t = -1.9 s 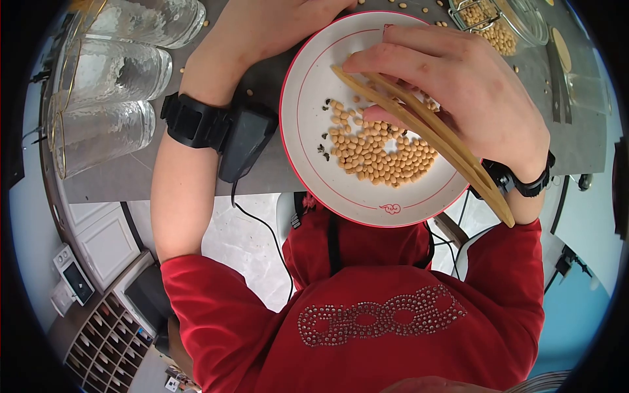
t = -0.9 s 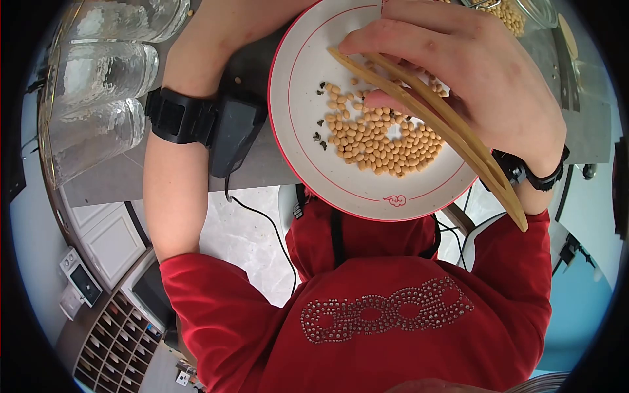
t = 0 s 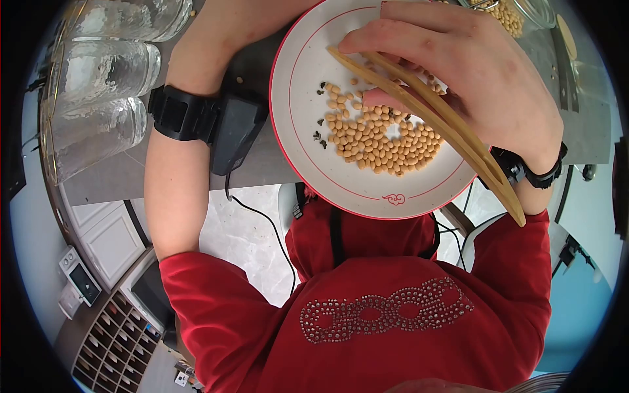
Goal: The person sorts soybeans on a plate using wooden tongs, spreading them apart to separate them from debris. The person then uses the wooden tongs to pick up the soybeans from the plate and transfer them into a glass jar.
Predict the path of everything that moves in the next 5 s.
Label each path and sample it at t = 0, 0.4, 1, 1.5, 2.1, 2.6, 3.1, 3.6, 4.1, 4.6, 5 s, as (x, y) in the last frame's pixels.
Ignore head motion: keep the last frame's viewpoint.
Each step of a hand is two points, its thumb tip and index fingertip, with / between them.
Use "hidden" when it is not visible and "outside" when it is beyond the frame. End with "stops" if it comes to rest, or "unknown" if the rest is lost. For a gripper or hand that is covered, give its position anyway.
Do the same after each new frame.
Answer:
wooden tongs: (439, 120) (439, 119) (437, 125) (434, 129) (441, 87) (440, 67) (437, 57) stops
right hand: (387, 95)/(372, 47) (386, 96)/(371, 47) (401, 92)/(380, 49) (394, 80)/(376, 47) (386, 82)/(366, 40) (375, 70)/(361, 26) (374, 58)/(360, 18) (373, 58)/(359, 20) (370, 58)/(355, 21) stops

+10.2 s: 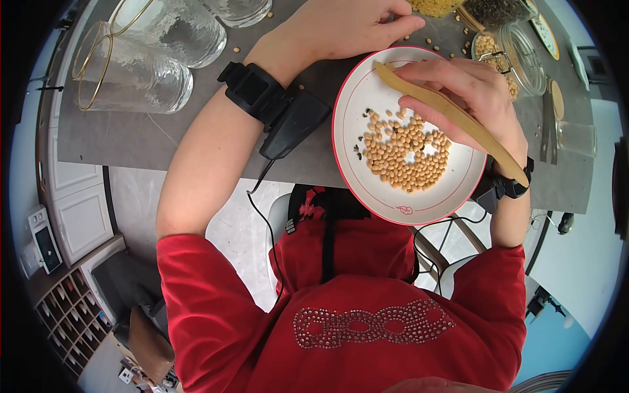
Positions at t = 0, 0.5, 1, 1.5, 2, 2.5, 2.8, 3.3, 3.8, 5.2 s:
wooden tongs: (455, 112) (455, 113) (454, 114) (453, 115) (452, 116) (452, 117) (452, 118) (451, 119) (450, 121) (447, 132)
left hand: (418, 21)/(396, 26) (415, 22)/(394, 27) (414, 23)/(395, 27) (413, 24)/(394, 26) (414, 24)/(392, 28) (414, 24)/(390, 26) (416, 24)/(394, 26) (415, 23)/(393, 24) (413, 23)/(387, 24) (412, 23)/(381, 24)
right hand: (411, 105)/(408, 75) (409, 106)/(408, 75) (408, 108)/(408, 75) (408, 109)/(400, 74) (409, 111)/(400, 75) (408, 110)/(399, 76) (407, 110)/(398, 73) (406, 109)/(398, 72) (406, 114)/(404, 75) (411, 120)/(405, 81)

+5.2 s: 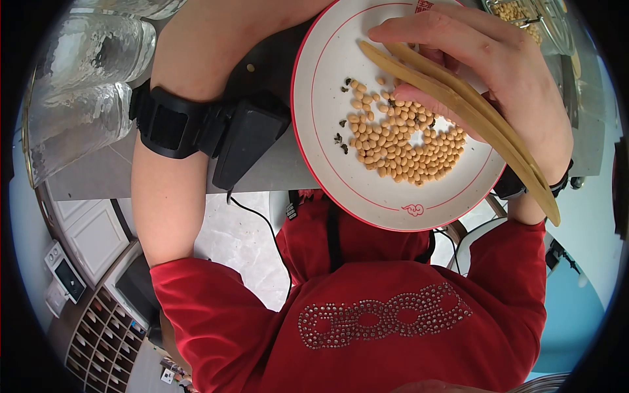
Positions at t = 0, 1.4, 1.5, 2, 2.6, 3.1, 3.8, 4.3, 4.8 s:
right hand: (414, 90)/(398, 33) (417, 88)/(390, 26) (417, 86)/(389, 26) (416, 81)/(394, 26) (418, 85)/(394, 29) (419, 81)/(395, 29) (420, 76)/(395, 25) (425, 71)/(393, 22) (424, 71)/(394, 23)

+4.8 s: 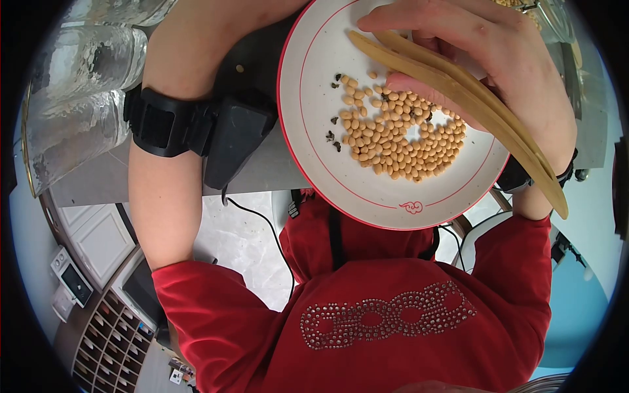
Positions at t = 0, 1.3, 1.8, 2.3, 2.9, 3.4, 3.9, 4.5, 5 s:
wooden tongs: (469, 96) (471, 99) (461, 115) (467, 106) (481, 93) (496, 95) (496, 94) (503, 90) (505, 86)
right hand: (418, 62)/(383, 15) (421, 71)/(388, 18) (414, 84)/(381, 29) (422, 85)/(388, 26) (413, 79)/(397, 27) (435, 64)/(418, 17) (439, 66)/(417, 18) (438, 67)/(427, 20) (442, 67)/(436, 21)

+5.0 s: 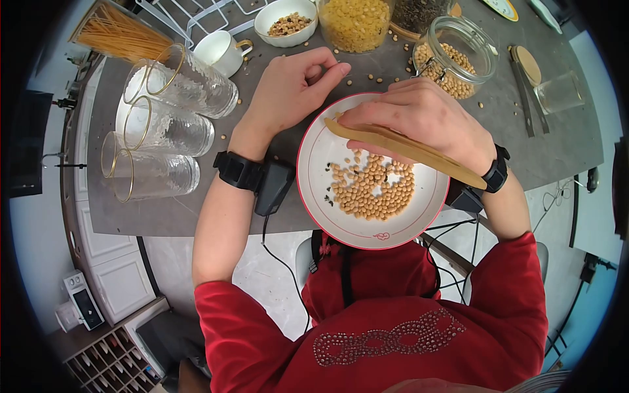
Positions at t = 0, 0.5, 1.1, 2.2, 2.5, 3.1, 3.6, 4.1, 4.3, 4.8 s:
right hand: (366, 149)/(362, 125) (365, 149)/(358, 124) (367, 152)/(355, 124) stops

